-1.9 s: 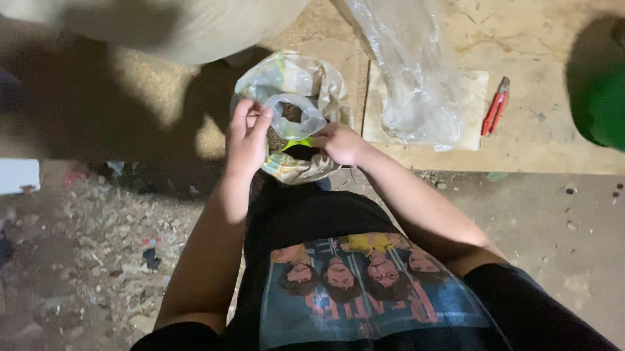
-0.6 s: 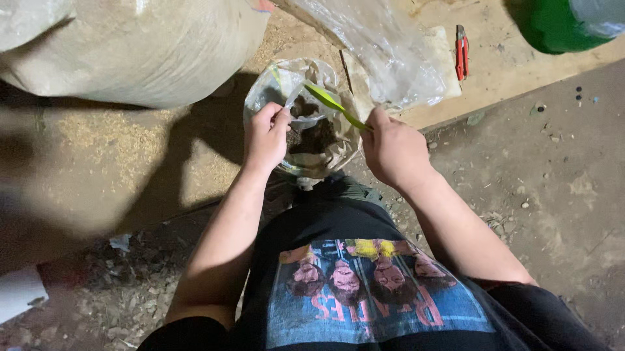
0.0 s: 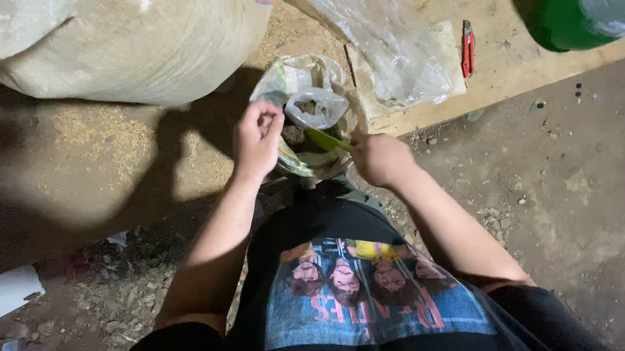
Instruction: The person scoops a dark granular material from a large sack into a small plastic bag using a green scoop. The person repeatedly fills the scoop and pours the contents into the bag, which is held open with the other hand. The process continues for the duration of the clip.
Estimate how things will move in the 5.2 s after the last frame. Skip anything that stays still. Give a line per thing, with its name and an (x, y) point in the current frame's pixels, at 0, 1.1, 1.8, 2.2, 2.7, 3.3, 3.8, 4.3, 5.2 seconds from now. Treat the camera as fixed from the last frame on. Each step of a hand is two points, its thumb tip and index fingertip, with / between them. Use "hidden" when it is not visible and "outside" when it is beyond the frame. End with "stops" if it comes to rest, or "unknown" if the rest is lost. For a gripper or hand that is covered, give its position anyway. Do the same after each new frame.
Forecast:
green plastic scoop: (330, 141) (317, 145) (358, 127) (351, 108) (367, 125) (337, 111) (316, 108) (295, 106) (354, 104)
small clear plastic bag: (315, 108) (321, 115) (311, 113) (319, 112) (307, 111) (293, 137) (290, 137) (293, 131) (326, 139)
left hand: (281, 117)/(278, 118) (288, 153)/(249, 127) (305, 121)/(302, 125) (310, 127)/(307, 128) (288, 125)/(291, 121) (262, 138)/(266, 139) (265, 131)/(268, 134) (267, 127)/(273, 130) (348, 147)/(333, 140)
right hand: (351, 148)/(359, 146) (344, 148)/(342, 150) (403, 129)/(404, 138) (377, 122)/(387, 125) (410, 136)/(425, 141) (343, 126)/(347, 119) (317, 110)/(318, 108) (312, 106)/(311, 117) (394, 108)/(385, 113)

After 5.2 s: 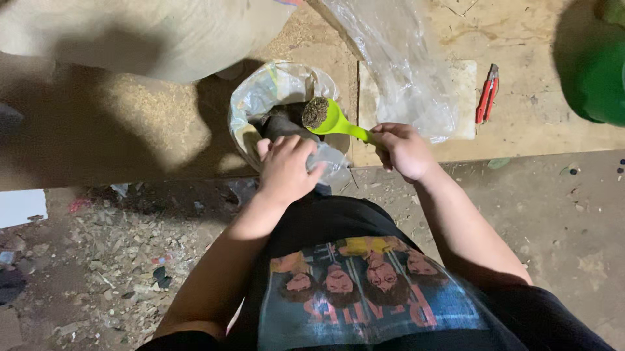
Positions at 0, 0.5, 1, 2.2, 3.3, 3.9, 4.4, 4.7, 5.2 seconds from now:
green plastic scoop: (340, 124) (334, 163) (325, 144) hidden (321, 163) (333, 155) (314, 133) (314, 120) (286, 148)
small clear plastic bag: (312, 151) (296, 142) (303, 140) (278, 133) (313, 137) (291, 145) (291, 136) (279, 124) (280, 113)
left hand: (325, 165)/(312, 155) (293, 124)/(278, 140) (297, 132)/(288, 141) (248, 123)/(256, 126) (296, 130)/(293, 130) (280, 133)/(278, 128) (282, 122)/(278, 118) (258, 110)/(262, 109) (254, 106)/(260, 100)
right hand: (378, 136)/(370, 138) (382, 159)/(374, 162) (356, 153)/(361, 155) (305, 156)/(312, 154) (356, 158)/(353, 158) (382, 146)/(373, 145) (350, 145)/(349, 138) (360, 148)/(358, 140) (312, 162)/(309, 146)

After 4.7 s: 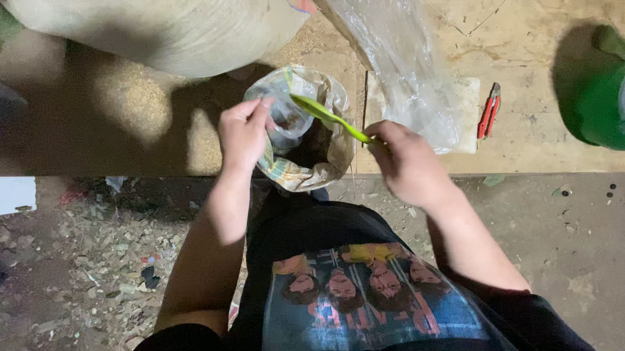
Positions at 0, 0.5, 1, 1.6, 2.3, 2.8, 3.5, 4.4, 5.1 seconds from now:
green plastic scoop: (327, 115) (293, 144) (286, 142) (278, 140) (327, 160) (338, 141) (330, 132) (320, 152) (292, 150)
small clear plastic bag: (288, 119) (290, 108) (278, 123) (263, 116) (277, 127) (299, 130) (309, 128) (292, 126) (294, 127)
left hand: (269, 103)/(273, 103) (266, 99)/(271, 94) (255, 119)/(252, 116) (223, 110)/(228, 105) (256, 114)/(254, 113) (285, 117)/(284, 120) (294, 124)/(296, 118) (264, 116)/(267, 117) (267, 121)/(269, 122)
right hand: (370, 145)/(369, 138) (318, 159)/(316, 144) (285, 137)/(287, 137) (292, 138)/(290, 145) (370, 166)/(366, 168) (380, 143)/(377, 142) (354, 144)/(364, 142) (337, 162)/(344, 160) (293, 151)/(290, 140)

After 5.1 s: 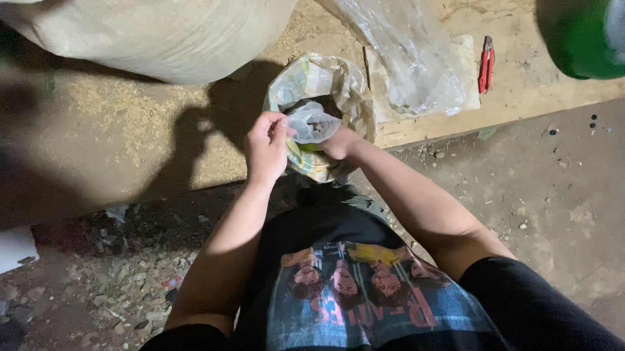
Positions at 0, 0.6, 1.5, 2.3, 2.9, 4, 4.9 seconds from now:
green plastic scoop: (309, 147) (332, 149) (357, 132) (366, 108) (321, 98) (314, 134) (298, 139)
small clear plastic bag: (312, 123) (310, 118) (329, 133) (320, 130) (312, 127) (331, 97) (335, 107)
left hand: (285, 121)/(287, 121) (289, 120)/(281, 109) (315, 135)/(314, 122) (294, 130)/(291, 130) (302, 145)/(300, 143) (309, 100)/(307, 94) (276, 153)/(244, 125)
right hand: (311, 148)/(305, 137) (367, 148)/(362, 145) (388, 137)/(393, 135) (393, 131)/(399, 128) (347, 130)/(337, 101) (336, 152)/(333, 138) (320, 140)/(316, 142)

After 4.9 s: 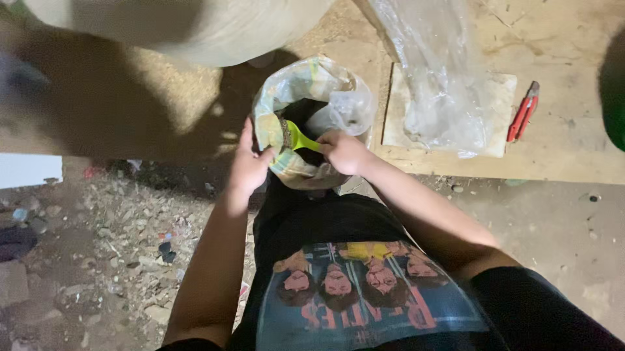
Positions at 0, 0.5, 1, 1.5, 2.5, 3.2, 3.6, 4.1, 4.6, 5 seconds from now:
green plastic scoop: (301, 140) (336, 163) (394, 169) (374, 138) (297, 132) (281, 109) (289, 128) (300, 155) (326, 168) (351, 178)
small clear plastic bag: (342, 114) (342, 114) (346, 127) (344, 135) (320, 123) (320, 123) (320, 123) (320, 123) (320, 123) (333, 132)
left hand: (275, 150)/(250, 116) (275, 123)/(242, 89) (335, 128)/(321, 139) (331, 134)/(326, 135) (276, 150)/(230, 122) (276, 162)/(240, 136) (277, 161)/(245, 135) (275, 158)/(240, 131) (281, 139)/(258, 125) (315, 128)/(299, 133)
right hand: (322, 146)/(319, 146) (372, 173)/(368, 173) (452, 181)/(438, 173) (407, 144)/(410, 147) (325, 154)/(319, 140) (299, 131)/(297, 122) (298, 155)/(301, 143) (318, 155)/(317, 155) (350, 176)/(354, 175) (388, 188)/(385, 186)

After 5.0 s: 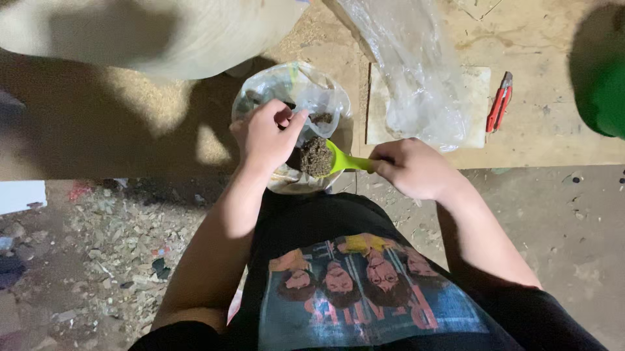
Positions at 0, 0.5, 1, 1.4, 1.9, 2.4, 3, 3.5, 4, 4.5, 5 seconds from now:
green plastic scoop: (341, 160) (363, 128) (344, 110) (351, 115) (338, 156) (343, 64) (361, 62) (373, 62) (318, 158) (297, 136) (282, 119)
small clear plastic bag: (320, 114) (315, 121) (313, 117) (301, 118) (287, 119) (284, 122) (283, 119) (281, 117) (267, 124) stops
left hand: (304, 115)/(289, 121) (299, 119)/(298, 117) (295, 117)/(295, 114) (276, 103)/(280, 103) (275, 110)/(266, 99) (278, 112)/(277, 107) (276, 98)/(278, 95) (277, 101)/(275, 88) (253, 155)/(225, 134) (259, 160)/(227, 132) (270, 169)/(235, 135)
right hand: (377, 166)/(374, 166) (406, 136)/(400, 135) (369, 125)/(375, 122) (394, 148)/(391, 136) (361, 177)/(368, 168) (329, 116)/(342, 113) (333, 111)/(348, 115) (341, 107)/(349, 105) (340, 188)/(342, 186) (295, 169)/(301, 169) (291, 153)/(294, 146)

